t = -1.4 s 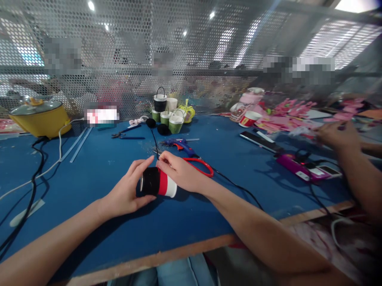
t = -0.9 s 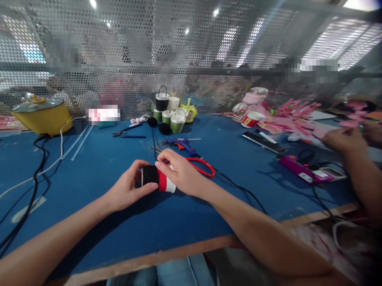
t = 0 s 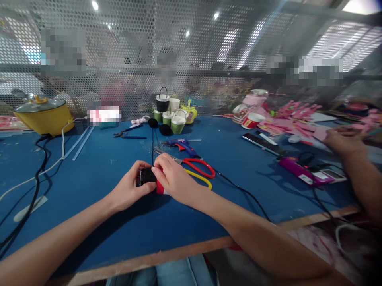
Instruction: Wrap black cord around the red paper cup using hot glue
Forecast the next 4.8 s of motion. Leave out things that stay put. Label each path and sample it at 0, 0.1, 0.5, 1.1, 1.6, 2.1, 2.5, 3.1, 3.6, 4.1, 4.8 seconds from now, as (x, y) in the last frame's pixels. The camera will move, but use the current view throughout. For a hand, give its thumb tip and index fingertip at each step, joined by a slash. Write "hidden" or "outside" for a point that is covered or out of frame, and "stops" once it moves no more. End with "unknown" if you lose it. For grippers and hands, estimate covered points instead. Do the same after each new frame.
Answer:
blue hot glue gun: (183, 145) (183, 145) (183, 145) (183, 145) (179, 141) (182, 146) (184, 162) (180, 167) (180, 168) (180, 163) (182, 164)
left hand: (155, 182)/(151, 171) (154, 182)/(151, 171) (155, 188)/(153, 172) (156, 189)/(142, 146) (153, 184)/(139, 146) (150, 181)/(138, 145) (149, 179)/(136, 144) (149, 177)/(137, 144) (149, 178)/(137, 144) (149, 183)/(142, 145) (149, 185)/(144, 146)
right hand: (154, 167)/(156, 172) (154, 168)/(156, 173) (151, 160)/(153, 163) (169, 141)/(169, 144) (183, 148)/(184, 141) (178, 160)/(180, 162) (181, 171)/(186, 179) (182, 175)/(180, 176) (182, 177)/(180, 177) (181, 170)/(187, 181) (183, 171)/(190, 181)

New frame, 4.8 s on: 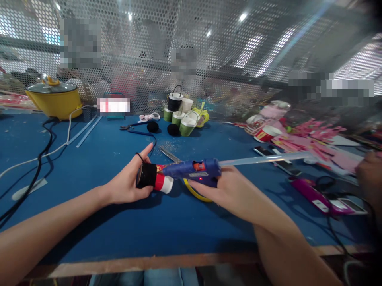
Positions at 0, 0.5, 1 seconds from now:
right hand: (190, 176)/(197, 188) (189, 174)/(211, 191) (190, 177)/(199, 190)

